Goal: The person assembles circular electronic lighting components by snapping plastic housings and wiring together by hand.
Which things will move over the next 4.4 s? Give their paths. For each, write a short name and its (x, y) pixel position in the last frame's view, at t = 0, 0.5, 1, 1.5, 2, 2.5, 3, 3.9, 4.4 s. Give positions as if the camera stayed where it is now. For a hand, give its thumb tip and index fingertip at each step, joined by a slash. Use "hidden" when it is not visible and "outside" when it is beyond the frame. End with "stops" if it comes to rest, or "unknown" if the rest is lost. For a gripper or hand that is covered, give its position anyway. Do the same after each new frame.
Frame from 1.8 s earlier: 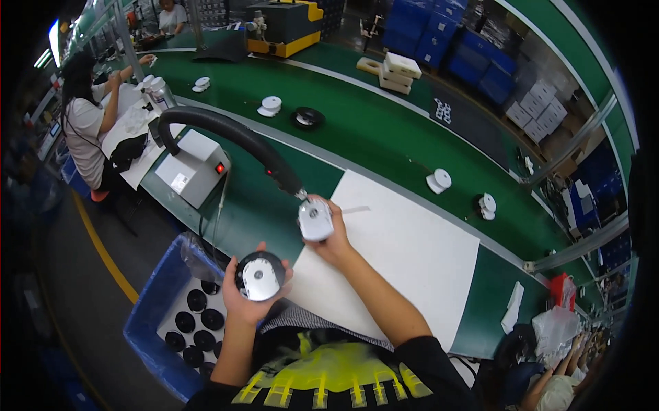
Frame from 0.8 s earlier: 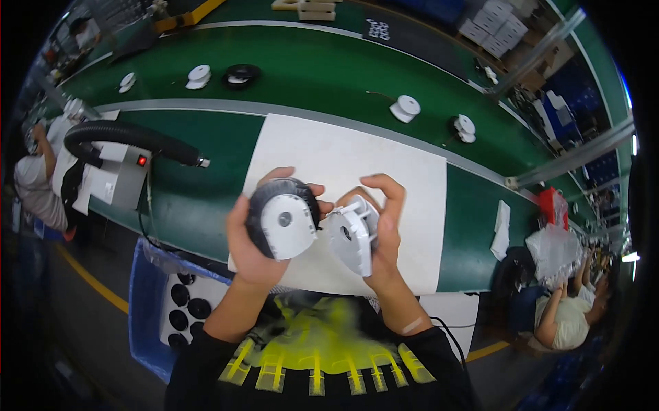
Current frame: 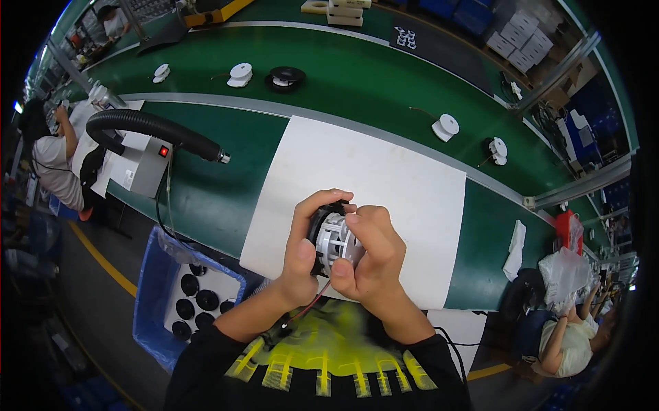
black round housing with white plate: (317, 234) (322, 240) (319, 239) (329, 262) (426, 139) (453, 121) stops
white wired module: (338, 244) (342, 248) (336, 247) (349, 260) (436, 138) (459, 119) stops
white wired module: (446, 127) (446, 127) (446, 127) (446, 127) (446, 127) (482, 147) (525, 195) (257, 161) (263, 169)
black round housing with white plate: (286, 77) (286, 77) (286, 77) (286, 77) (286, 77) (286, 77) (398, 110) (210, 240) (197, 228)
black round housing with white plate: (286, 83) (286, 83) (286, 83) (286, 83) (286, 83) (286, 83) (389, 117) (357, 208) (357, 208)
left hand: (306, 244)/(337, 195) (303, 246)/(340, 199) (304, 252)/(339, 199) (335, 291)/(353, 218) (396, 116)/(419, 128) (393, 111)/(390, 96) (371, 141)/(381, 118) (192, 226)/(209, 204) (181, 214)/(199, 195)
right hand: (330, 258)/(345, 216) (333, 258)/(350, 219) (325, 262)/(353, 224) (344, 294)/(315, 259) (457, 240)/(465, 214) (483, 136)/(495, 134) (534, 194)/(520, 170) (275, 135)/(255, 150) (273, 150)/(250, 154)

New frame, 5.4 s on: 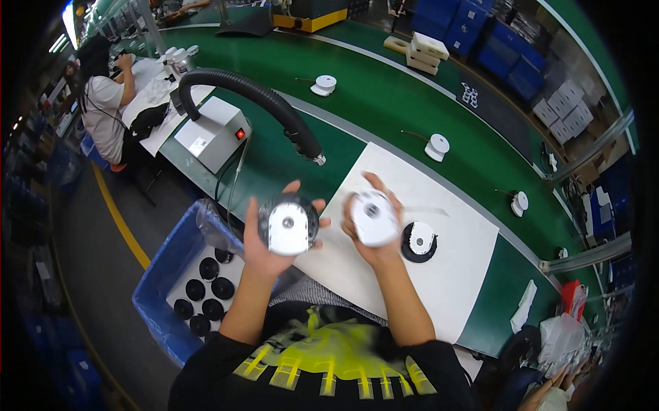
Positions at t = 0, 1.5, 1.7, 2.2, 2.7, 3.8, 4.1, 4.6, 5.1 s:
white wired module: (374, 218) (480, 263) (484, 261) (441, 188) (467, 135) stops
black round housing with white plate: (287, 225) (463, 257) (463, 257) (428, 180) (461, 137) stops
black round housing with white plate: (418, 241) (418, 241) (418, 241) (418, 241) (418, 241) (289, 203) (249, 245) (309, 162) (407, 221)
white wired module: (437, 147) (437, 147) (437, 147) (437, 147) (491, 170) (352, 181) (306, 180) (375, 204) (451, 223)
left hand: (259, 191)/(301, 179) (443, 268)/(461, 234) (437, 278)/(455, 241) (421, 156)/(435, 167) (424, 217)/(417, 200) (266, 191)/(290, 172) (229, 234)/(252, 217) (285, 149)/(310, 140) (359, 210)/(392, 197)
right hand: (396, 190)/(371, 173) (442, 284)/(460, 256) (443, 291)/(453, 254) (442, 201)/(456, 178) (477, 168)/(488, 167) (377, 167)/(359, 154) (331, 164)/(314, 156) (384, 191)/(367, 180) (399, 241)/(409, 222)

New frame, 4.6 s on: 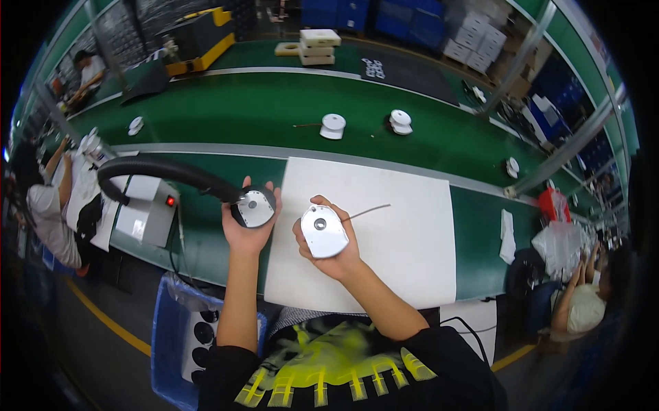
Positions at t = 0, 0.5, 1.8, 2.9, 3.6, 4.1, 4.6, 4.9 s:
black round housing with white plate: (253, 207) (359, 233) (332, 156) (365, 136) stops
white wired module: (323, 230) (371, 237) (337, 152) (364, 131) stops
left hand: (228, 200)/(247, 182) (314, 236)/(339, 208) (303, 145)/(328, 145) (330, 302)/(336, 282) (326, 293)/(332, 273) (297, 322)/(300, 313) (255, 346)/(237, 350) (248, 345)/(229, 345)
right hand: (332, 203)/(312, 200) (362, 246)/(364, 224) (367, 188)/(371, 169) (451, 216)/(465, 202) (497, 256)/(500, 258) (473, 249)/(481, 242) (431, 256)/(434, 245) (408, 216)/(415, 201)

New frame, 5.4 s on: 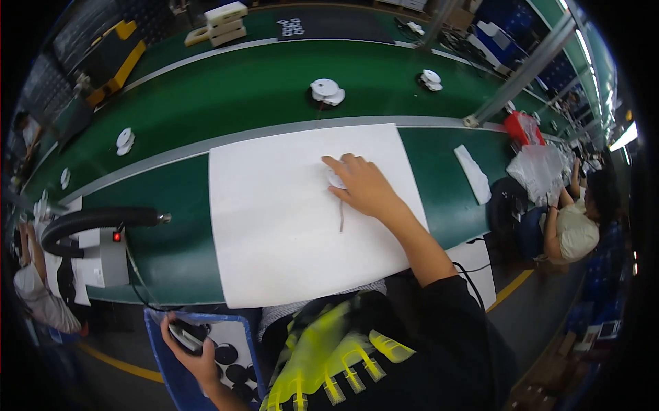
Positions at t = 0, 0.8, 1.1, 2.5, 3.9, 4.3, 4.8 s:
white wired module: (337, 177) (364, 212) (229, 211) (196, 221) (353, 233) (312, 212) (302, 264)
black round housing with white plate: (186, 337) (184, 226) (230, 289) (159, 318) (289, 232) (288, 222) (292, 276)
black round housing with white plate: (191, 333) (167, 222) (182, 281) stops
left hand: (206, 336)/(170, 317) (163, 217)/(173, 192) (193, 287)/(199, 251) (184, 305)/(179, 264) (249, 233)/(279, 187) (279, 253)/(293, 197) (331, 274)/(310, 218)
right hand: (333, 186)/(327, 159) (367, 189)/(354, 172) (238, 176)/(220, 182) (213, 190)/(197, 202) (368, 244)/(349, 202) (314, 263)/(309, 219) (329, 275)/(296, 244)

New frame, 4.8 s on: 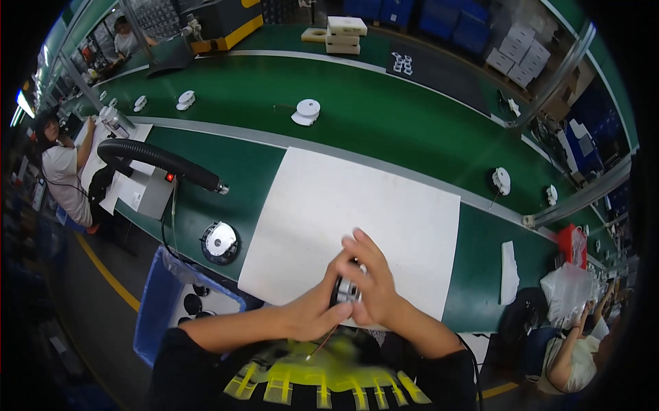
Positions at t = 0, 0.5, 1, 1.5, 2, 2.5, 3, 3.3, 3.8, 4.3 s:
white wired module: (348, 286) (395, 133) (368, 129) stops
white wired module: (306, 111) (306, 111) (324, 113) (347, 114) (314, 175) (255, 208) (297, 238) (312, 259) (295, 262) (333, 223)
black round housing with white plate: (336, 290) (384, 133) (375, 133) stops
black round housing with white plate: (220, 242) (220, 242) (220, 242) (226, 237) (229, 186) (203, 279) (241, 197) (269, 241) (280, 257) (321, 218)
left hand: (350, 301)/(356, 249) (367, 123)/(388, 131) (248, 240)/(242, 225) (220, 235)/(215, 235) (208, 177)/(224, 165) (180, 267)/(198, 249) (218, 187)/(240, 172) (232, 222)/(267, 199) (259, 264)/(284, 222) (324, 221)/(342, 202)
right hand: (347, 301)/(335, 264) (392, 228)/(406, 202) (332, 109)/(347, 107) (339, 106)/(341, 101) (332, 148)/(310, 142) (263, 183)/(246, 183) (304, 202)/(273, 197) (321, 245)/(310, 225) (281, 272)/(289, 245) (335, 247)/(339, 206)

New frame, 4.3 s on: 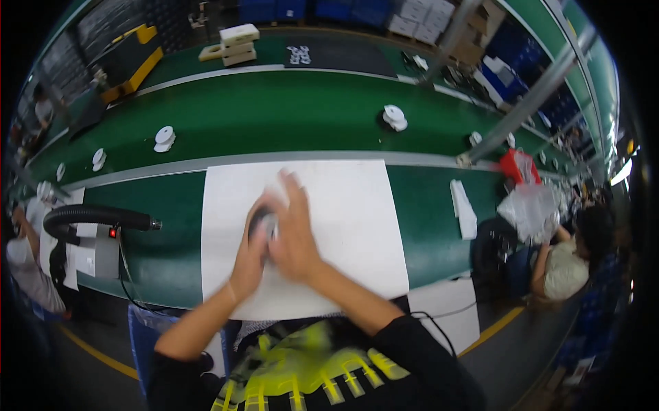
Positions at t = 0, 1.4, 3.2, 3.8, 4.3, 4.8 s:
white wired module: (270, 226) (356, 114) stops
white wired module: (165, 138) hidden (244, 200) (184, 230) (203, 223) (231, 258)
black round housing with white plate: (258, 226) (354, 118) stops
black round housing with white plate: hidden (198, 361) (162, 220) (137, 308) (134, 243) (154, 268)
black round housing with white plate: hidden (205, 361) (164, 278) stops
left hand: (258, 227)/(272, 204) (215, 353)/(191, 355) (153, 220)/(164, 203) (132, 311)/(131, 285) (132, 238)/(141, 224) (144, 259)/(160, 231)
right hand: (275, 248)/(265, 208) (325, 251)/(320, 222) (260, 163)/(242, 157) (179, 210)/(167, 214) (197, 201)/(179, 204) (240, 214)/(208, 223)

